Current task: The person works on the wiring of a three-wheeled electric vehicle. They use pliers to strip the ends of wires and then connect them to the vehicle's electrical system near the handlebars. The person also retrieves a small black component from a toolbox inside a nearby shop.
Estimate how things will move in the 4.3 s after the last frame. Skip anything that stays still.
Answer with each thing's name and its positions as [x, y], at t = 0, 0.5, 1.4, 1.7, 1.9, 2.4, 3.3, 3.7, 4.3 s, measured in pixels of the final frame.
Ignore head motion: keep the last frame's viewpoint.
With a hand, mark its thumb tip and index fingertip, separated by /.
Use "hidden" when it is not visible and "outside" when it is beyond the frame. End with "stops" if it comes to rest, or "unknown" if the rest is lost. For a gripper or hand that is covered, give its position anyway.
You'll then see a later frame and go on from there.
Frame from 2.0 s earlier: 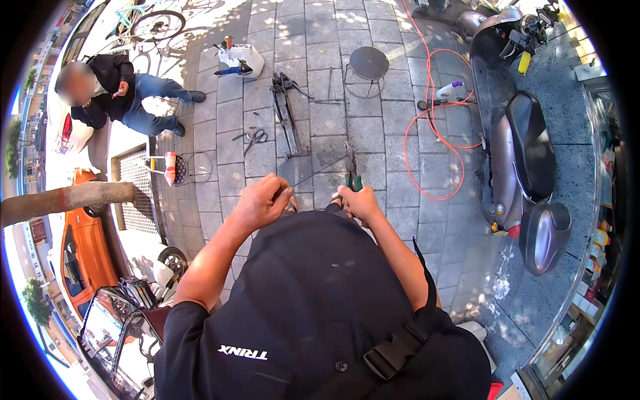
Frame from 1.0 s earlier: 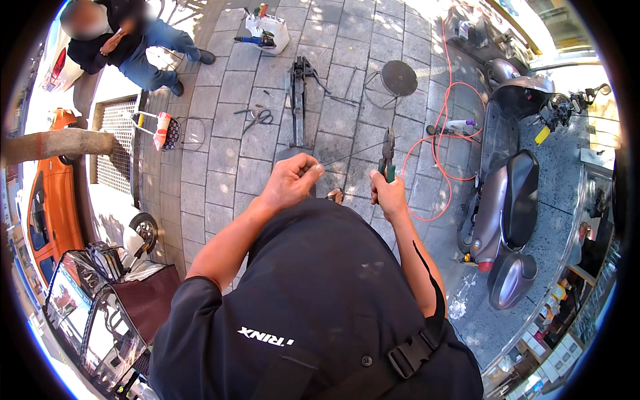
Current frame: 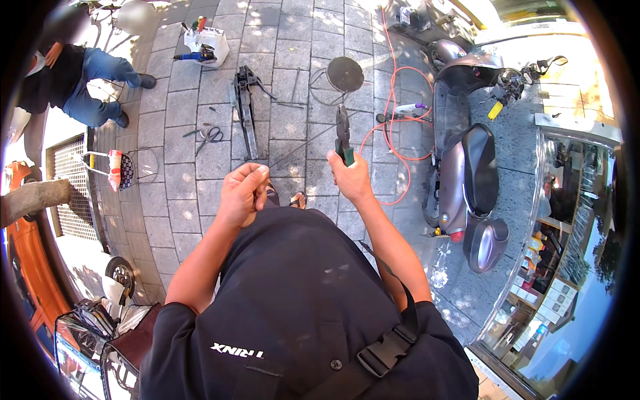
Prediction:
green-handled pliers: [343, 140] [346, 138] [342, 120] [366, 110] [370, 103] [351, 82] [370, 88] [377, 95] [357, 90]
thin dark wire: [300, 146] [295, 141] [335, 101] [361, 89] [364, 79] [344, 65] [350, 66] [356, 69] [341, 76]
left hand: [261, 167]/[264, 176] [249, 159]/[246, 173] [339, 104]/[334, 110] [372, 91]/[360, 100] [379, 82]/[361, 90] [352, 68]/[338, 83] [355, 71]/[355, 68] [356, 76]/[357, 69] [359, 75]/[342, 89]
right hand: [330, 155]/[335, 168] [333, 146]/[340, 155] [348, 128]/[349, 132] [369, 118]/[367, 126] [370, 112]/[370, 116] [363, 95]/[362, 93] [375, 108]/[372, 106] [383, 125]/[382, 121] [366, 109]/[359, 107]

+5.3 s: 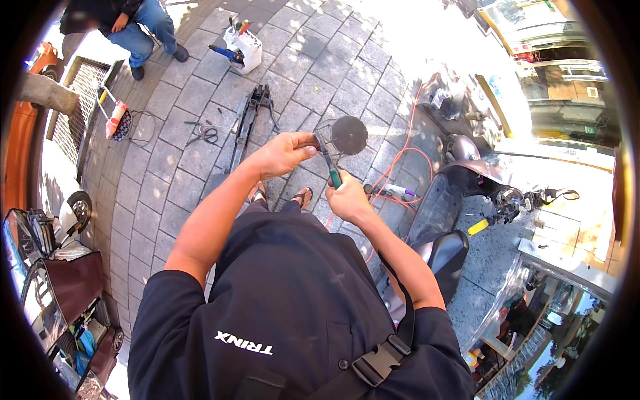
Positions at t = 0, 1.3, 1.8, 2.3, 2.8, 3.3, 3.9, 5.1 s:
green-handled pliers: [331, 168] [315, 163] [314, 174] [326, 184] [329, 184] [342, 225] [342, 247] [290, 170]
thin dark wire: [315, 145] [299, 133] [290, 145] [293, 143] [287, 142] [300, 158] [267, 125] [236, 172]
left hand: [316, 151]/[324, 143] [305, 137]/[299, 129] [295, 129]/[294, 132] [295, 143]/[295, 140] [293, 147]/[290, 146] [306, 161]/[303, 161] [269, 129]/[269, 131] [239, 178]/[237, 179]
right hand: [331, 190]/[334, 184] [324, 184]/[334, 176] [325, 193]/[336, 183] [323, 195]/[320, 202] [325, 198]/[320, 203] [334, 233]/[331, 237] [333, 253]/[331, 253] [334, 242]/[337, 245]

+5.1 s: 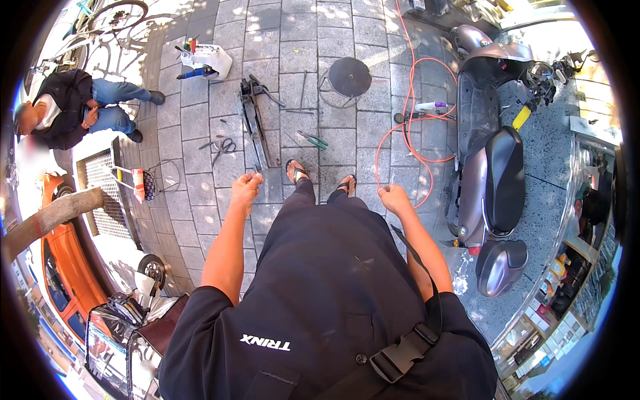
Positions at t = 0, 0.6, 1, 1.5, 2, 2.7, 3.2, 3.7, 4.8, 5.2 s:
left hand: [260, 174]/[260, 176] [255, 174]/[256, 175] [262, 166]/[261, 168] [242, 84]/[241, 90] outside outside outside outside unknown
right hand: [380, 190]/[386, 190] [402, 185]/[403, 188] [399, 83]/[401, 87] [381, 53]/[385, 60] [362, 41]/[366, 51] outside outside outside unknown

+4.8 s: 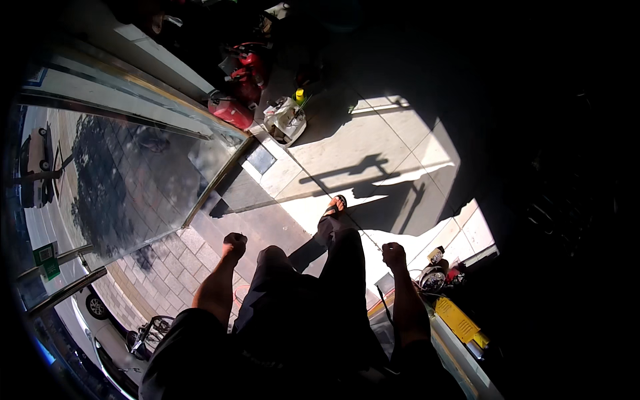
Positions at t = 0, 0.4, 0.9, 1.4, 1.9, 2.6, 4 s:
red multimeter: hidden hidden [305, 70] [305, 70] [305, 77] [317, 54] [292, 32]
left hand: [243, 237]/[241, 239] [283, 161]/[281, 165] [332, 80]/[329, 79] [337, 69]/[337, 65] [351, 75]/[348, 70] [359, 78]/[355, 73] [358, 83]/[356, 76]
right hand: [385, 245]/[387, 247] [385, 136]/[391, 135] [342, 77]/[342, 69] [315, 82]/[303, 76] [312, 87]/[302, 82] [321, 51]/[319, 49] [302, 16]/[303, 18]

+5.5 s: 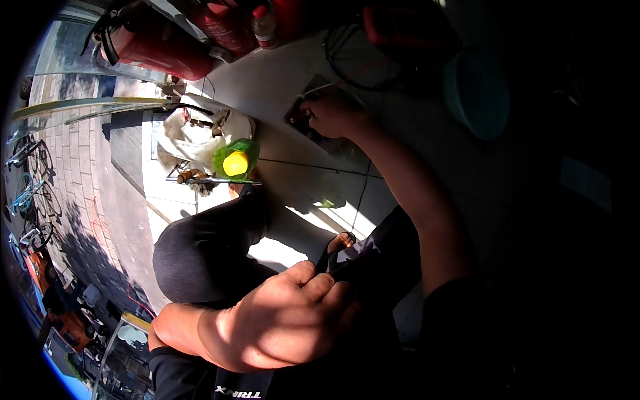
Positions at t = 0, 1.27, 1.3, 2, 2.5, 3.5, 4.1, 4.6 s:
roll of black electrical tape: hidden hidden hidden hidden hidden hidden [311, 123] [381, 188]
black plug adapter with cord: hidden hidden hidden [378, 132] [363, 150] stops
left hand: [324, 320]/[347, 304] [325, 319]/[347, 307] [326, 319]/[346, 307] [333, 316]/[353, 301] [335, 314]/[354, 297] [319, 314]/[340, 290] [301, 295]/[318, 273] [356, 234]/[368, 210]
right hand: [311, 121]/[306, 110] [328, 122]/[317, 109] [327, 120]/[317, 108] [381, 133]/[383, 121] [377, 129]/[381, 130] [300, 120]/[304, 104] [308, 110]/[305, 122] [398, 161]/[376, 167]

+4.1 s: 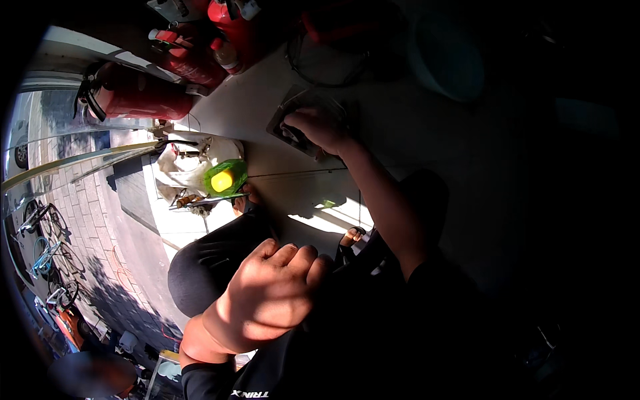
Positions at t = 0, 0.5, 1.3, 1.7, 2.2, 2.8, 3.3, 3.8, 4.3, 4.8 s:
thin dark wire: hidden hidden hidden hidden hidden hidden [91, 379] [103, 382] [109, 368] hidden
roll of black electrical tape: [293, 131] [366, 176] outside hidden hidden hidden hidden [94, 376] [102, 364] [119, 376]
left hand: [300, 288]/[311, 264] [341, 222]/[349, 197] outside unknown
right hand: [287, 120]/[288, 131] [377, 146]/[357, 158] outside unknown

